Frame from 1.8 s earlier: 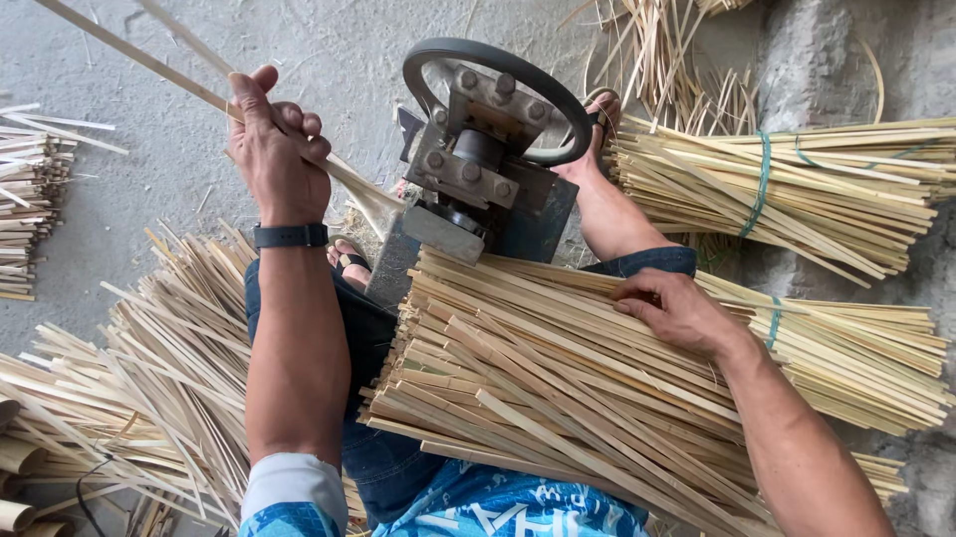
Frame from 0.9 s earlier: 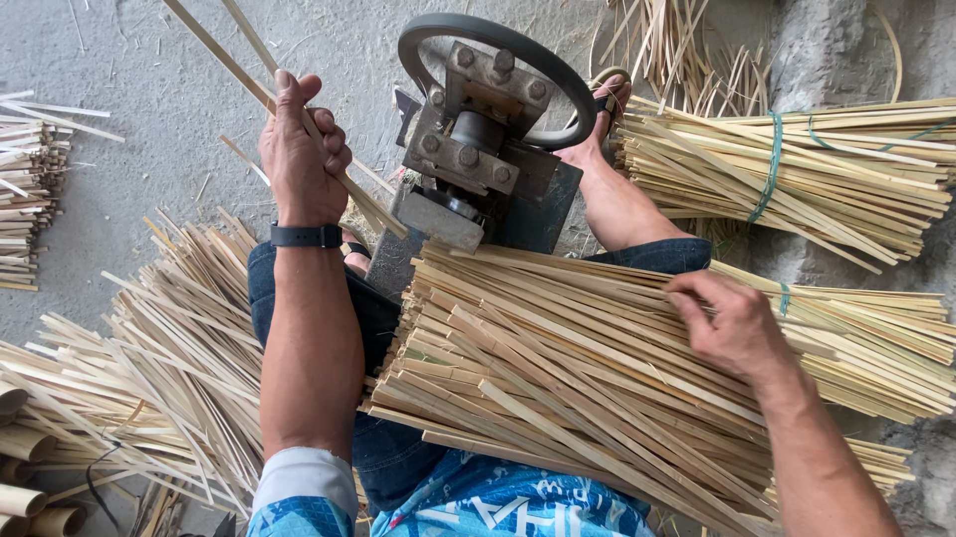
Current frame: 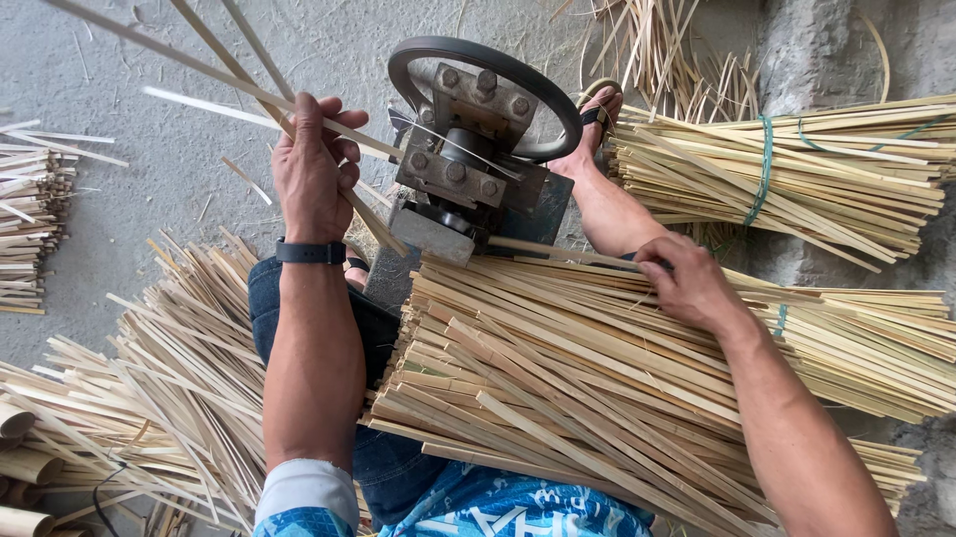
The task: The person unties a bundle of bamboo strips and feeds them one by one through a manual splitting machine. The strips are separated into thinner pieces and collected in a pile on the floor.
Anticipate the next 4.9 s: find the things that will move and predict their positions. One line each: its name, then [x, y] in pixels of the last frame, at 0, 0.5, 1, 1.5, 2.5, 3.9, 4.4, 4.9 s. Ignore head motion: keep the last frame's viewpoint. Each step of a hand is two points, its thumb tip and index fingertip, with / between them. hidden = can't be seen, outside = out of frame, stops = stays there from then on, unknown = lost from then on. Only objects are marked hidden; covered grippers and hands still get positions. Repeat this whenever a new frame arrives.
bunch of thin split bamboo strips: [281, 112] [282, 117] [249, 110] [218, 122] [271, 135] [272, 142] [256, 132] [185, 81]
flat bamboo strip: [642, 268] [596, 231] [186, 79] hidden hidden hidden hidden hidden
flat bamboo strip: hidden hidden [691, 269] [535, 224] hidden hidden hidden hidden
flat bamboo strip: hidden hidden hidden hidden hidden [426, 191] [237, 99] hidden
left hand: [299, 98]/[332, 108] [315, 101]/[332, 116] [276, 94]/[310, 103] [237, 105]/[269, 124] [309, 123]/[328, 135] [334, 133]/[301, 136] [294, 104]/[308, 121] [220, 35]/[227, 81]
right hand: [640, 267]/[637, 263] [596, 248]/[601, 230] [636, 255]/[636, 247] [555, 245]/[556, 226] [559, 263]/[567, 240] [583, 268]/[582, 257] [590, 284]/[594, 268] [616, 280]/[617, 272]

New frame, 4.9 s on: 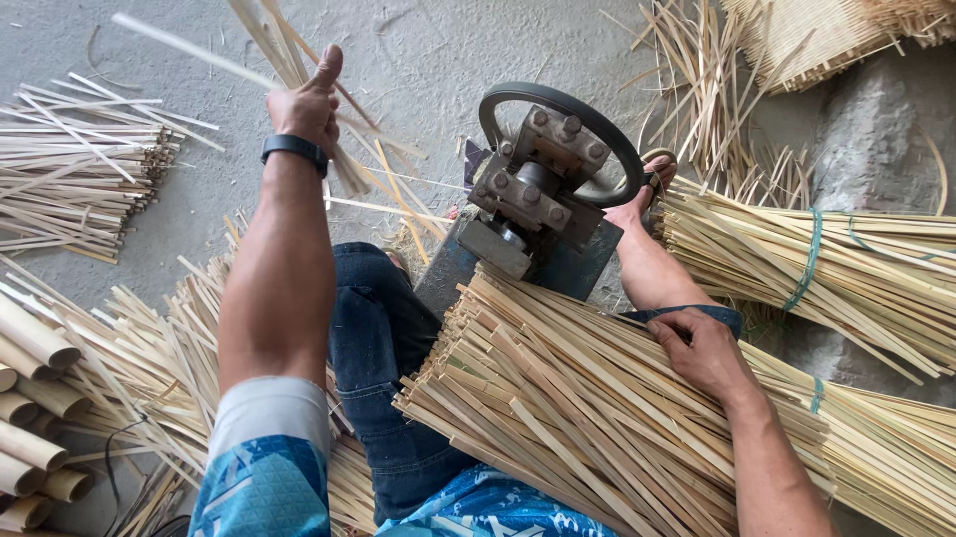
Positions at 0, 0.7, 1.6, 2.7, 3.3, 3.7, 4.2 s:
bunch of thin split bamboo strips: [299, 78] [265, 104] [250, 154] [385, 138] [325, 127] [389, 143] [357, 142]
flat bamboo strip: hidden [716, 303] [396, 135] hidden hidden hidden hidden
flat bamboo strip: hidden hidden hidden hidden [711, 328] [470, 188] [360, 124]
left hand: [338, 44]/[332, 84] [284, 85]/[273, 95] [312, 101]/[247, 113] [431, 140]/[431, 144] [332, 112]/[360, 118] [415, 127]/[424, 142] [366, 121]/[387, 131]
right hand: [654, 330]/[655, 323] [732, 325]/[739, 315] [632, 353]/[633, 343] [657, 316]/[668, 307] [688, 315]/[696, 324] [638, 339]/[659, 312] [636, 370]/[640, 358]

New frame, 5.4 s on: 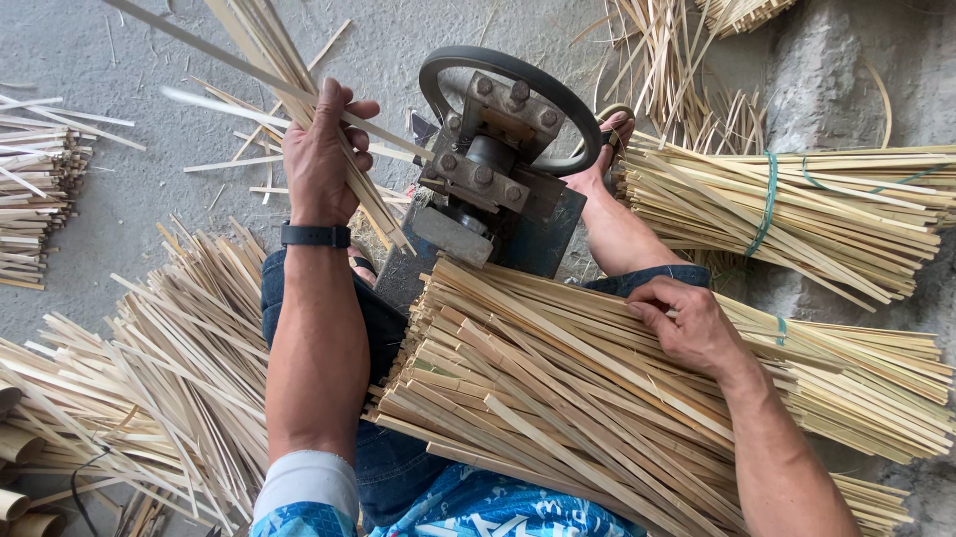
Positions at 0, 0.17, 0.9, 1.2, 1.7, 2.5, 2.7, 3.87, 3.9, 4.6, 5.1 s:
bunch of thin split bamboo strips: [306, 104] [272, 100] [317, 109] [304, 104] [273, 110] [263, 108] [233, 103] [216, 106] [215, 102] [276, 99] [291, 113]
flat bamboo strip: [269, 78] [249, 82] hidden hidden hidden hidden hidden hidden hidden hidden hidden
flat bamboo strip: [665, 312] [672, 305] [441, 162] [276, 70] hidden hidden hidden hidden hidden hidden hidden
flat bamboo strip: hidden hidden [655, 287] [693, 293] [577, 237] [245, 93] hidden hidden hidden hidden hidden
flat bamboo strip: hidden hidden hidden hidden hidden [662, 312] [700, 280] hidden hidden hidden hidden
flat bamboo strip: hidden hidden hidden hidden hidden hidden hidden [656, 262] [647, 261] [264, 96] hidden
flat bamboo strip: hidden hidden hidden hidden hidden hidden hidden hidden hidden [691, 286] [667, 263]
left hand: [328, 85]/[346, 100] [287, 81]/[314, 95] [351, 88]/[359, 107] [325, 84]/[341, 97] [309, 94]/[319, 103] [277, 89]/[305, 98] [251, 83]/[280, 98] [234, 86]/[265, 92] [236, 85]/[267, 94] [292, 85]/[318, 97] [324, 91]/[329, 90]
right hand: [631, 308]/[633, 303] [658, 306]/[655, 299] [631, 286]/[645, 258] [685, 292]/[678, 292] [633, 274]/[645, 262] [668, 317]/[662, 316] [692, 279]/[693, 274] [644, 268]/[646, 254] [635, 266]/[637, 251] [670, 279]/[668, 273] [659, 261]/[664, 253]

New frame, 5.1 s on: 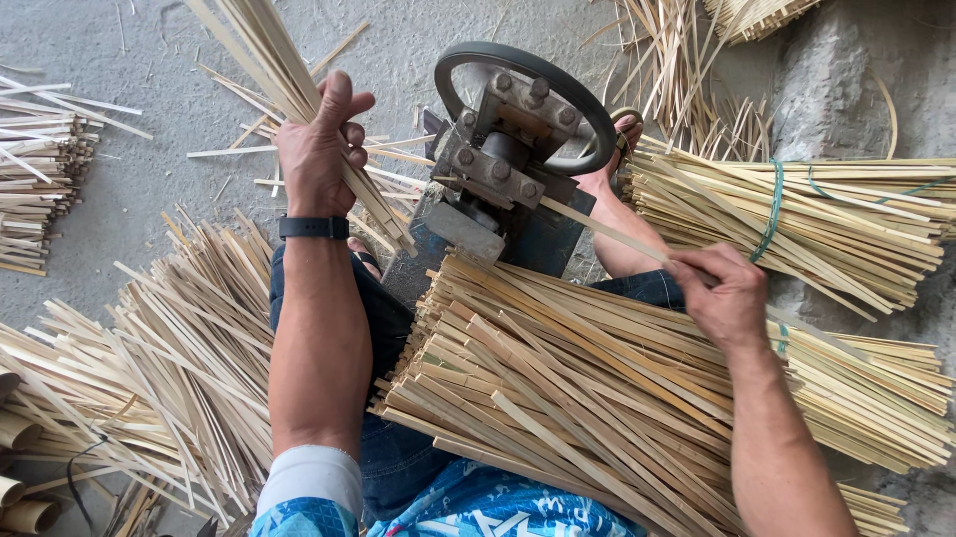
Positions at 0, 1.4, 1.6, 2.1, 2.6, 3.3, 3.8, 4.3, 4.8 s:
bunch of thin split bamboo strips: [302, 101] [282, 94] [290, 95] [329, 95] [286, 89] [311, 87] [288, 96] [336, 103] [333, 96]
flat bamboo strip: hidden [682, 279] [629, 254] [314, 61] hidden hidden hidden hidden hidden
flat bamboo strip: hidden hidden [689, 288] [709, 288] [634, 245] [311, 65] hidden hidden hidden
flat bamboo strip: hidden hidden hidden hidden hidden hidden [676, 311] [632, 252] [314, 72]
left hand: [336, 80]/[341, 80] [294, 69]/[315, 88] [317, 72]/[324, 94] [360, 78]/[370, 91] [317, 73]/[326, 92] [336, 70]/[343, 82] [316, 73]/[325, 79] [391, 98]/[373, 94] [353, 78]/[363, 89]
right hand: [664, 262]/[670, 254] [666, 280]/[669, 266] [624, 259]/[622, 247] [684, 257]/[671, 275] [583, 237]/[588, 222] [613, 317]/[622, 308] [667, 318]/[665, 308] [640, 265]/[645, 248] [623, 330]/[624, 326]

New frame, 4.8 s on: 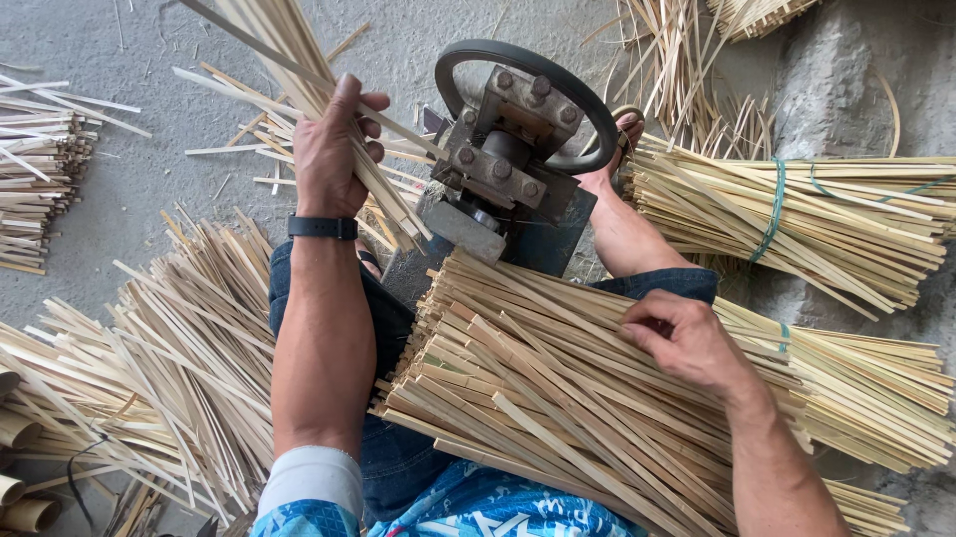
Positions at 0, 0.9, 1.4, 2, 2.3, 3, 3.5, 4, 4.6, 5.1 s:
bunch of thin split bamboo strips: [326, 98] [337, 93] [278, 90] [329, 98] [302, 97] [258, 99] [323, 106] [313, 99] [271, 106] [302, 119]
flat bamboo strip: hidden hidden [706, 290] [425, 143] [287, 69] hidden hidden hidden hidden hidden
flat bamboo strip: hidden hidden hidden hidden hidden [718, 297] [587, 241] [281, 69] hidden hidden
left hand: [346, 81]/[357, 92] [375, 81]/[382, 92] [305, 73]/[324, 85] [366, 86]/[368, 92] [329, 81]/[339, 91] [290, 76]/[303, 101] [369, 104]/[370, 105] [362, 106]/[363, 112] [306, 93]/[319, 117] [344, 109]/[341, 106]
right hand: [619, 333]/[620, 330] [635, 292]/[654, 275] [693, 292]/[690, 279] [633, 306]/[639, 298] [653, 308]/[653, 303] [705, 297]/[711, 288] [584, 254]/[593, 244] [536, 243]/[547, 239] [631, 324]/[630, 313] [672, 285]/[673, 284]

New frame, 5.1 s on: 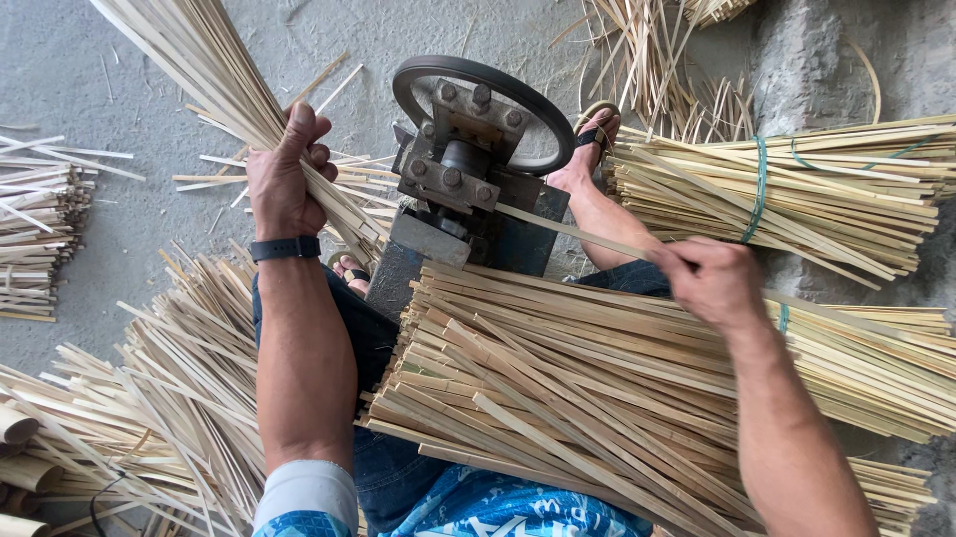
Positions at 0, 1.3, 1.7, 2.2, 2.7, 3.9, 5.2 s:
bunch of thin split bamboo strips: [261, 122] [267, 117] [268, 113] [218, 121] [288, 115] [289, 117] [284, 106]
flat bamboo strip: hidden [459, 184] [240, 85] hidden hidden hidden hidden
flat bamboo strip: hidden hidden hidden [691, 266] [611, 240] hidden hidden
left hand: [300, 108]/[301, 108] [318, 110]/[313, 109] [304, 99]/[307, 100] [244, 95]/[251, 96] [348, 112]/[329, 106] [341, 112]/[327, 108] [329, 100]/[320, 99]
right hand: [652, 254]/[654, 255] [564, 272]/[567, 260] [596, 290]/[599, 274] [667, 270]/[667, 259] [599, 237]/[596, 233] [624, 259]/[630, 237] [638, 276]/[641, 263]

